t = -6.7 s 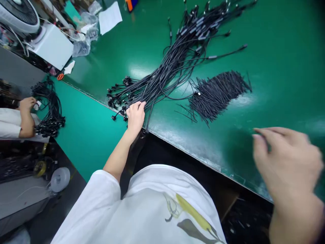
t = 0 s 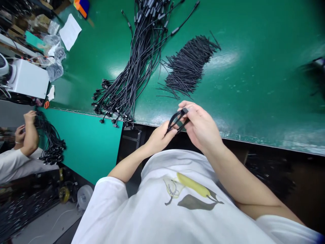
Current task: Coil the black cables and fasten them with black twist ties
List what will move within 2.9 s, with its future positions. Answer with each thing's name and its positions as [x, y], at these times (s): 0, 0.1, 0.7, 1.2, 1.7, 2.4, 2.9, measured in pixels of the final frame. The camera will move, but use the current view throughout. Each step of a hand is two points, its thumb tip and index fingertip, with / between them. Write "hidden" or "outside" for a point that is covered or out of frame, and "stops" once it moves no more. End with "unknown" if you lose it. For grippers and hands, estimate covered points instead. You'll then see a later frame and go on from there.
black cable with connectors: [177, 120] [178, 122] [180, 123] [180, 137] [185, 134] [190, 129] [184, 120]
left hand: [176, 130]/[177, 128] [175, 129]/[177, 127] [174, 135]/[177, 140] [188, 151]/[188, 146] [185, 134]/[189, 144] [197, 130]/[193, 133] [181, 124]/[181, 132]
right hand: [185, 104]/[183, 112] [188, 103]/[181, 113] [192, 95]/[184, 113] [170, 116]/[173, 115] [179, 104]/[179, 109] [197, 97]/[190, 105] [189, 99]/[186, 106]

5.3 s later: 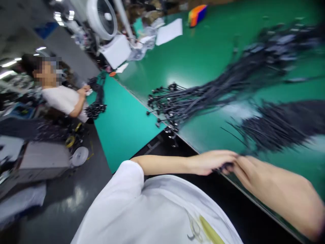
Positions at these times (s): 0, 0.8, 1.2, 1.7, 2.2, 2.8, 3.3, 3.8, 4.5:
black cable with connectors: [226, 167] [257, 164] [244, 175] [242, 171] [262, 173] [256, 173] [264, 185] [294, 192] [303, 193]
black twist tie: hidden [256, 169] [246, 176] [240, 173] hidden hidden [271, 192] [305, 196] [313, 199]
left hand: [238, 162]/[247, 163] [250, 189]/[256, 201] [258, 172]/[262, 181] [257, 180]/[258, 167] [261, 181]/[259, 166] [254, 172]/[255, 180] [263, 182]/[254, 191] [270, 194]/[256, 192] [266, 217]/[244, 189]
right hand: [232, 164]/[239, 174] [254, 170]/[251, 180] [244, 176]/[239, 183] [248, 176]/[242, 182] [268, 166]/[267, 161] [272, 165]/[264, 166] [305, 166]/[303, 173] outside outside

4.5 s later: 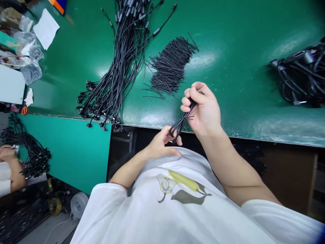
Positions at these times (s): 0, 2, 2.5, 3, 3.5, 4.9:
black cable with connectors: hidden hidden [113, 70] [126, 67] [148, 100] [143, 116]
left hand: [181, 149]/[171, 136] [148, 164]/[153, 161] [112, 112]/[104, 102] [84, 109]/[88, 111] [111, 119]/[120, 122] [132, 118]/[139, 121]
right hand: [186, 85]/[192, 88] [165, 81]/[160, 82] [113, 59]/[110, 65] [163, 35]/[155, 37] unknown

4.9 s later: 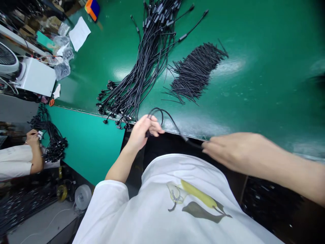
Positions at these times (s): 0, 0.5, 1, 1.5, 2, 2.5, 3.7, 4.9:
black cable with connectors: [162, 119] [187, 126] [185, 127] [187, 134] [187, 139] [194, 141] [201, 144] [190, 146]
left hand: [152, 119]/[158, 123] [179, 123]/[180, 133] [198, 146]/[187, 129] [194, 148]/[189, 143] [185, 134]/[194, 151] [187, 146]/[198, 149] [203, 145]/[204, 154] [196, 142]/[197, 150]
right hand: [208, 143]/[212, 147] [196, 114]/[193, 121] [192, 116]/[186, 121] [192, 115]/[187, 119] [200, 110]/[188, 122] [208, 105]/[195, 122] [205, 117]/[203, 122] [198, 139]/[195, 142]

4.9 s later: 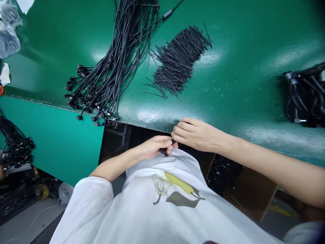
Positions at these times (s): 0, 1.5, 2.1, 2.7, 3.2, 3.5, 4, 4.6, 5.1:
black cable with connectors: [169, 144] [164, 126] [167, 120] [165, 134] [174, 128] [171, 121] [174, 119] [295, 81] hidden
black twist tie: hidden hidden [165, 121] [166, 132] [174, 127] [168, 128] [173, 122] hidden hidden
left hand: [175, 141]/[175, 147] [165, 126]/[159, 133] [167, 122]/[171, 121] [166, 130]/[173, 134] [170, 131]/[174, 134] [171, 133]/[172, 117] [174, 121]/[179, 109] [126, 97]/[125, 91] [121, 98]/[117, 93]
right hand: [177, 137]/[174, 139] [166, 132]/[162, 128] [170, 121]/[171, 127] [168, 134]/[173, 139] [177, 123]/[181, 131] [172, 125]/[172, 131] [176, 123]/[170, 121] [283, 98]/[281, 90] outside

